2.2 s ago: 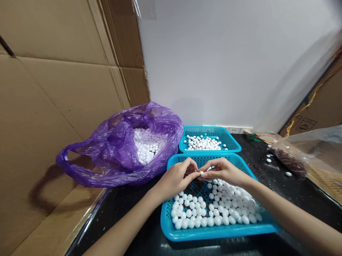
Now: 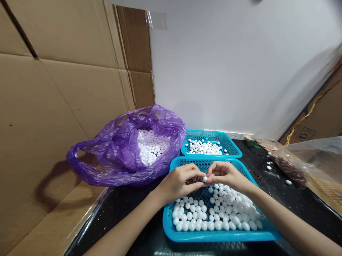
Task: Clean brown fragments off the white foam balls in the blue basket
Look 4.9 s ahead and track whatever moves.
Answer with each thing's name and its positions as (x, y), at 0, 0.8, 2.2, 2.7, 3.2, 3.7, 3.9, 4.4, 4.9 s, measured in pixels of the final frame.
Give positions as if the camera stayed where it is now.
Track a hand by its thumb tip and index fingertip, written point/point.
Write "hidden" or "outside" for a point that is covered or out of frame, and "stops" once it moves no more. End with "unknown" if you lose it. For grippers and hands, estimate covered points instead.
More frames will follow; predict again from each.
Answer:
left hand: (202, 185)/(207, 178) (203, 184)/(206, 182) (197, 185)/(197, 190) (196, 194)/(195, 196) (194, 194)/(194, 197) (196, 183)/(195, 185) (199, 181)/(198, 183) (201, 184)/(200, 183) (200, 182)/(204, 182)
right hand: (208, 181)/(209, 176) (208, 182)/(209, 178) (212, 177)/(209, 179) (210, 196)/(211, 195) (213, 209)/(212, 201) (206, 187)/(205, 186) (206, 180)/(205, 177) (206, 184)/(205, 180) (206, 184)/(205, 179)

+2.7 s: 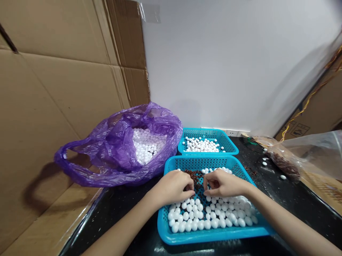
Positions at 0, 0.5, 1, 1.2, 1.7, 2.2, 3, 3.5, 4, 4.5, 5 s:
white foam ball: hidden hidden (201, 182) (202, 176) (201, 179) (201, 178) (201, 173) (200, 174) stops
left hand: (192, 192)/(192, 194) (190, 193)/(191, 196) (193, 181)/(192, 184) (195, 179)/(194, 182) (198, 183)/(197, 181) (197, 181)/(200, 180) (200, 182)/(196, 180) stops
right hand: (207, 194)/(207, 193) (209, 207)/(208, 198) (202, 185)/(202, 184) (202, 178)/(201, 175) (202, 182)/(201, 178) (202, 182)/(201, 177) (203, 175)/(201, 173) (203, 177)/(200, 175) (202, 177)/(199, 175) stops

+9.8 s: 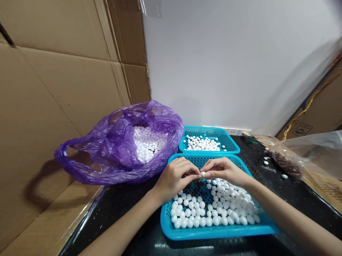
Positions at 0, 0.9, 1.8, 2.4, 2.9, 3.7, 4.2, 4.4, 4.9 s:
white foam ball: (203, 174) (205, 171) (207, 208) (206, 208) (205, 208) (205, 196) hidden hidden hidden
left hand: (199, 176)/(199, 176) (201, 179)/(199, 175) (202, 174)/(197, 179) (201, 174)/(197, 179) (201, 174)/(198, 179) (196, 167)/(191, 175) (196, 166)/(191, 176) (196, 167)/(192, 176) (194, 176)/(196, 179)
right hand: (206, 177)/(202, 173) (207, 172)/(204, 170) (213, 218)/(206, 207) (218, 220)/(210, 212) (207, 218)/(201, 210) (209, 200)/(206, 197) (219, 148)/(215, 137) (219, 149)/(213, 142) (212, 180)/(206, 181)

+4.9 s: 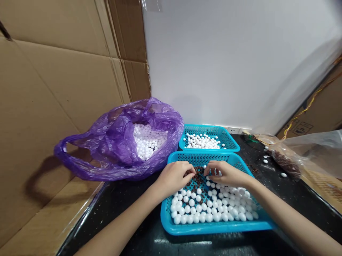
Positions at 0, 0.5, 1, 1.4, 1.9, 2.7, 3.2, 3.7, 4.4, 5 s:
white foam ball: hidden hidden hidden hidden hidden (209, 193) (209, 193) (209, 193) (209, 193) (206, 186)
left hand: (193, 173)/(195, 176) (194, 184)/(195, 188) (195, 188)/(195, 191) (194, 179)/(195, 183) (188, 179)/(188, 180) (186, 179)/(191, 177) (187, 177)/(191, 180) (189, 179)/(190, 182) (193, 184)/(192, 186) (195, 176)/(193, 180)
right hand: (211, 177)/(206, 178) (211, 186)/(206, 186) (209, 190)/(214, 196) (214, 197)/(210, 192) (213, 201)/(212, 196) (210, 197)/(209, 193) (211, 197)/(210, 193) (211, 197)/(209, 194) (211, 198)/(209, 194) (208, 189)/(206, 186)

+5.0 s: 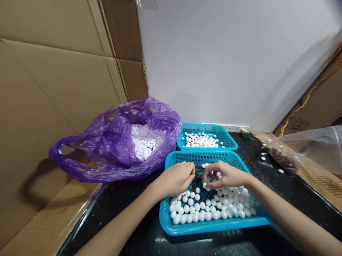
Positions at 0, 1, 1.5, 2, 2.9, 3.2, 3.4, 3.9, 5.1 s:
white foam ball: (205, 185) (203, 173) (202, 170) (200, 172) (199, 175) stops
left hand: (193, 175)/(192, 179) (195, 177)/(200, 178) (198, 177)/(203, 170) (198, 178)/(202, 172) (197, 177)/(197, 176) (200, 179)/(195, 175) (200, 179)/(204, 173) (201, 181)/(205, 175) (200, 180)/(205, 177)
right hand: (207, 188)/(205, 185) (205, 174)/(203, 172) (205, 172)/(201, 169) (204, 173)/(199, 172) (203, 176)/(197, 175) (203, 179)/(198, 177) (204, 176)/(200, 175) (204, 176)/(203, 170) (203, 177)/(203, 170)

